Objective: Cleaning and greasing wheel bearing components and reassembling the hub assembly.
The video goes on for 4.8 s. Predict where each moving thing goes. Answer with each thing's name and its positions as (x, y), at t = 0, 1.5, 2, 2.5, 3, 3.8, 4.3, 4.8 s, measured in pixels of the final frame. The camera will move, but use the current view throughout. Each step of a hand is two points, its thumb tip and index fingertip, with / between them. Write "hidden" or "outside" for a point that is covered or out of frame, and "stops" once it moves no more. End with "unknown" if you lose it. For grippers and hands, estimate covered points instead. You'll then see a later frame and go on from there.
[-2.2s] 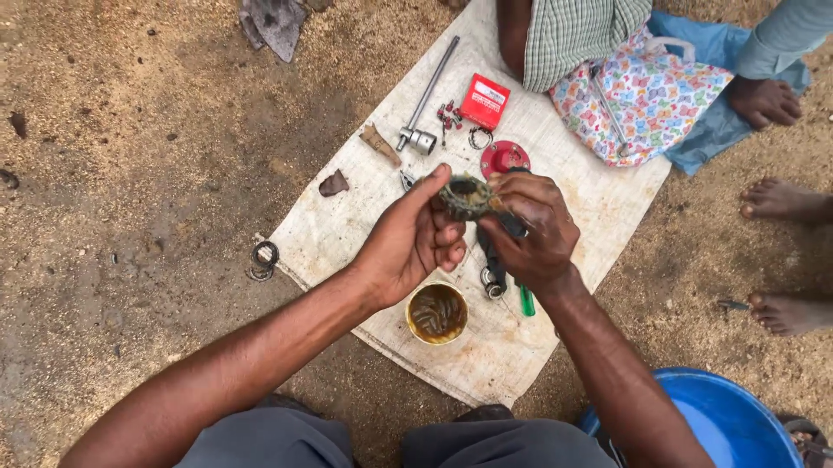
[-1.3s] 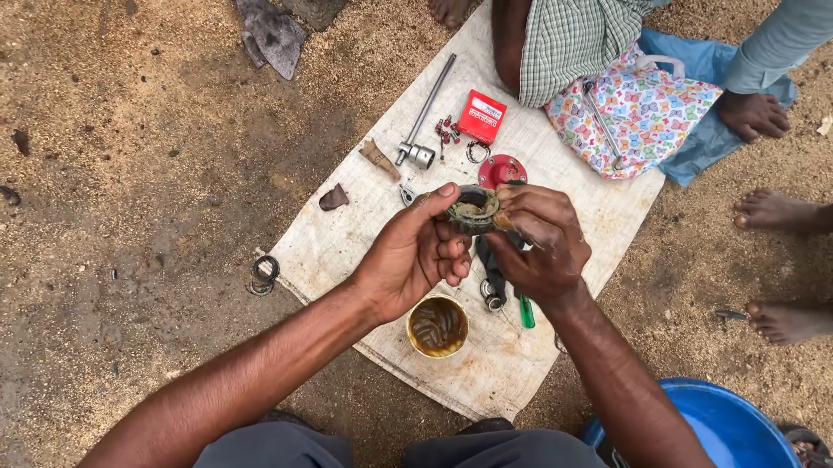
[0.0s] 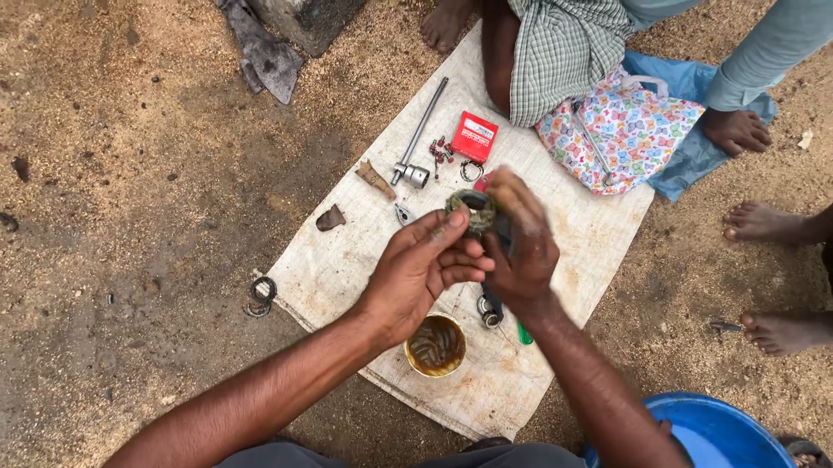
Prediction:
tapered roller bearing: (471, 212) (472, 227) (461, 221) (455, 223) (454, 216) (463, 230) (458, 234) (456, 233)
left hand: (453, 217)/(469, 228) (442, 211)/(461, 238) (457, 230)/(452, 231) (454, 236)/(440, 232) (448, 239)/(432, 225) (457, 261)/(444, 235) (450, 258)/(446, 230) (448, 253)/(442, 230)
right hand: (484, 223)/(501, 193) (484, 233)/(506, 220) (501, 263)/(503, 196) (507, 279)/(475, 210) (508, 260)/(495, 206) (467, 228)/(456, 208) (456, 236)/(441, 219) (464, 244)/(457, 204)

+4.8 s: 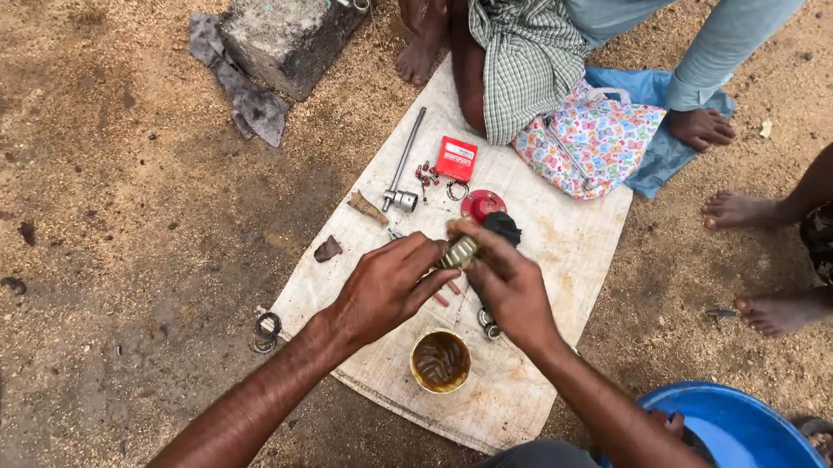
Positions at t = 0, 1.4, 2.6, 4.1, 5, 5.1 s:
tapered roller bearing: (458, 254) (451, 255) (447, 235) (440, 257) (446, 271) (441, 275)
left hand: (451, 273)/(444, 252) (445, 258)/(454, 269) (427, 239)/(442, 246) (423, 243)/(449, 235) (445, 278)/(440, 279) (450, 277)/(436, 280)
right hand: (468, 264)/(457, 226) (471, 254)/(464, 242) (493, 292)/(455, 257) (496, 273)/(459, 262) (464, 278)/(457, 245) (454, 282)/(437, 252)

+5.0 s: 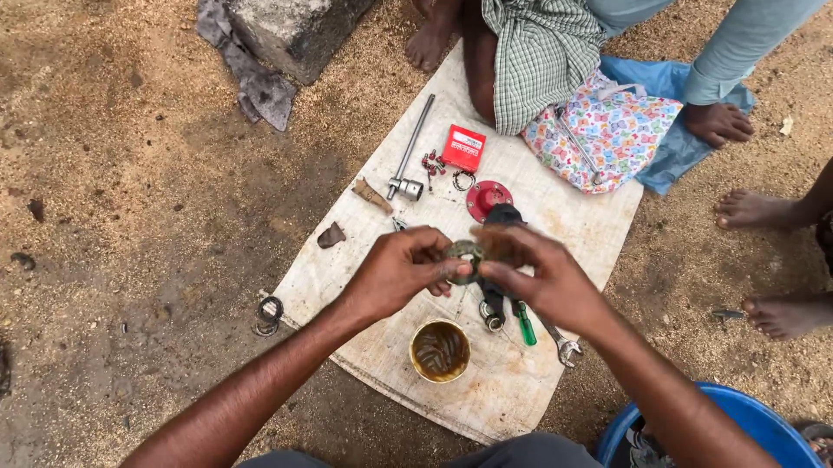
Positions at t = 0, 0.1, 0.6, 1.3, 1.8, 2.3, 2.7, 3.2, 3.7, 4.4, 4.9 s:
tapered roller bearing: (463, 261) (459, 265) (459, 262) (443, 269) (455, 271) (523, 263) (515, 273) (520, 252) (510, 267) (517, 253) (483, 243)
left hand: (462, 269)/(457, 270) (467, 268)/(452, 271) (473, 286)/(446, 258) (451, 286)/(443, 274) (455, 273)/(453, 284) (498, 252)/(521, 261) (493, 242)/(505, 274) (494, 254)/(518, 256) (480, 236)/(497, 265) (484, 256)/(513, 261) (458, 228)/(475, 253)
right hand: (482, 269)/(475, 235) (472, 273)/(456, 242) (476, 262)/(467, 239) (465, 398)/(452, 381) (464, 373)/(474, 369) (539, 261)/(555, 234) (524, 289)/(546, 272) (518, 262)/(540, 240) (521, 288)/(546, 265) (529, 252)/(551, 233) (498, 257)/(522, 245)

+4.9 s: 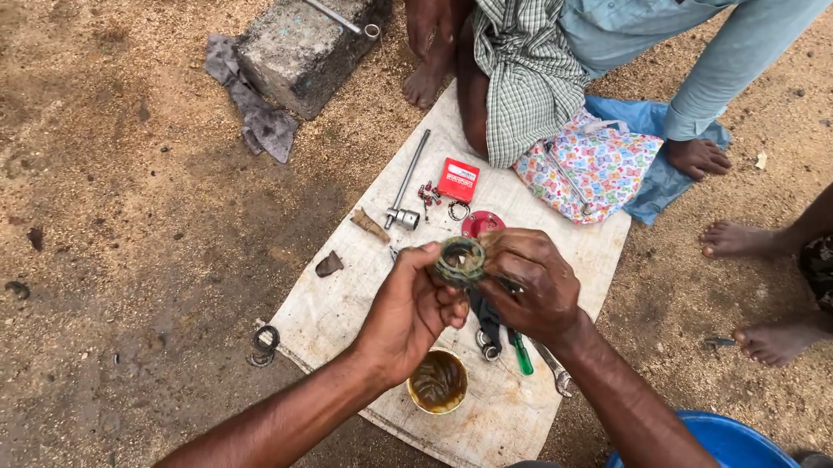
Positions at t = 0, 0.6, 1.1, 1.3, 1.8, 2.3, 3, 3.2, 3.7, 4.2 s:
tapered roller bearing: (459, 261) (473, 279) (463, 252) (469, 256) (465, 265) (476, 260) (472, 252) (474, 254) (478, 267) (479, 286)
left hand: (435, 248)/(453, 271) (440, 263)/(466, 287) (434, 245)/(463, 260) (447, 253)/(474, 263) (437, 244)/(454, 278) (451, 258)/(472, 269) (451, 257)/(465, 267) (450, 256)/(462, 267) (445, 252)/(457, 273) (461, 274)/(459, 292)
right hand: (475, 275)/(494, 261) (500, 270)/(530, 251) (474, 266)/(494, 253) (482, 262)/(493, 235) (476, 284)/(500, 268) (486, 267)/(499, 245) (478, 270)/(499, 259) (481, 269)/(502, 243) (488, 285)/(515, 266) (521, 281)/(473, 277)

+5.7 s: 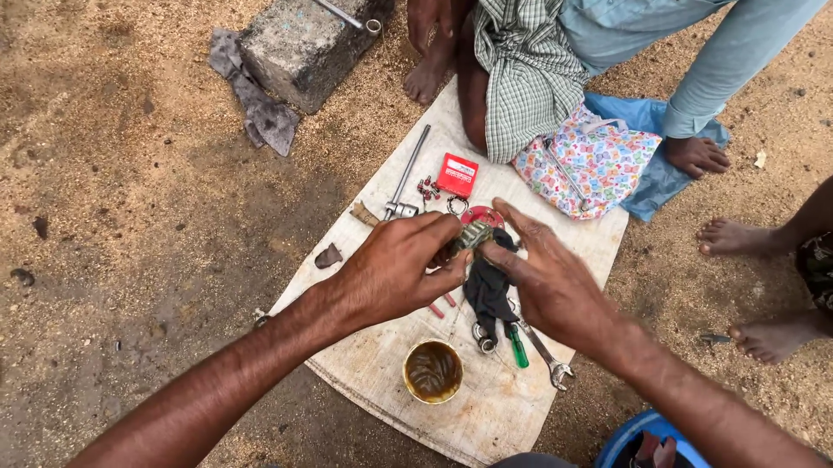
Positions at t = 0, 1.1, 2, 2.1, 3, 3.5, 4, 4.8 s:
tapered roller bearing: (474, 238) (493, 226) (480, 243) (488, 261) (470, 272) (509, 278) (483, 253) (460, 287)
left hand: (462, 260)/(451, 248) (446, 242)/(453, 248) (453, 269)/(447, 262) (465, 286)/(454, 275) (451, 298)/(447, 279) (459, 291)/(466, 288) (447, 263)/(458, 265) (454, 312)/(442, 313)
right hand: (532, 269)/(466, 248) (535, 276)/(511, 253) (489, 269)/(482, 274) (482, 272)/(486, 255) (459, 298)/(452, 303) (517, 257)/(484, 260) (509, 263)/(477, 261) (463, 308)/(472, 291)

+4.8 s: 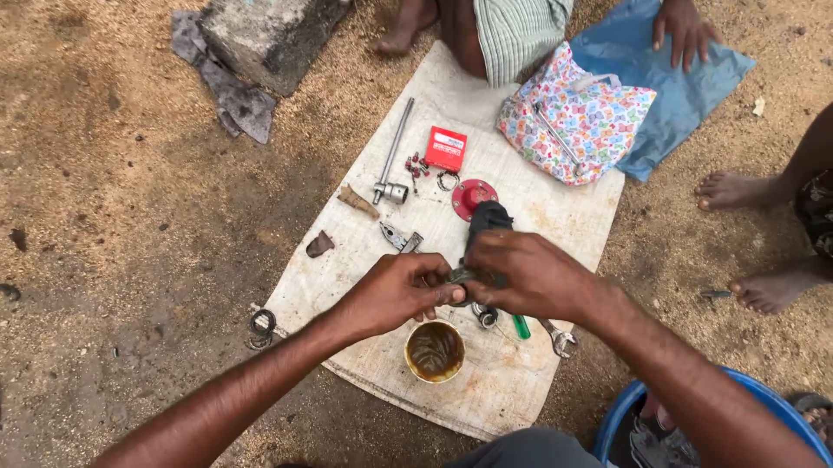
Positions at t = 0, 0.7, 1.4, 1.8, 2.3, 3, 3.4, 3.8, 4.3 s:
tapered roller bearing: (459, 285) (422, 234) (408, 236) (425, 189) (428, 179) (384, 183) stops
red metal hub cap: (474, 199) (474, 199) (474, 199) (405, 162) (339, 104) (383, 197) (360, 219) (335, 225) (343, 224)
left hand: (460, 293)/(447, 294) (422, 254)/(419, 249) (420, 260)/(418, 274) (448, 210)/(452, 215) (448, 202)/(454, 207) (408, 186)/(422, 175) (426, 195)/(444, 187) (415, 203)/(429, 198) (420, 210)/(437, 215)
right hand: (469, 288)/(479, 271) (463, 269)/(461, 276) (482, 184)/(489, 184) (493, 201)/(498, 199) (493, 200)/(496, 207) (476, 339)/(475, 321) (467, 360)/(462, 347) (452, 358)/(467, 345) (446, 279)/(429, 258)

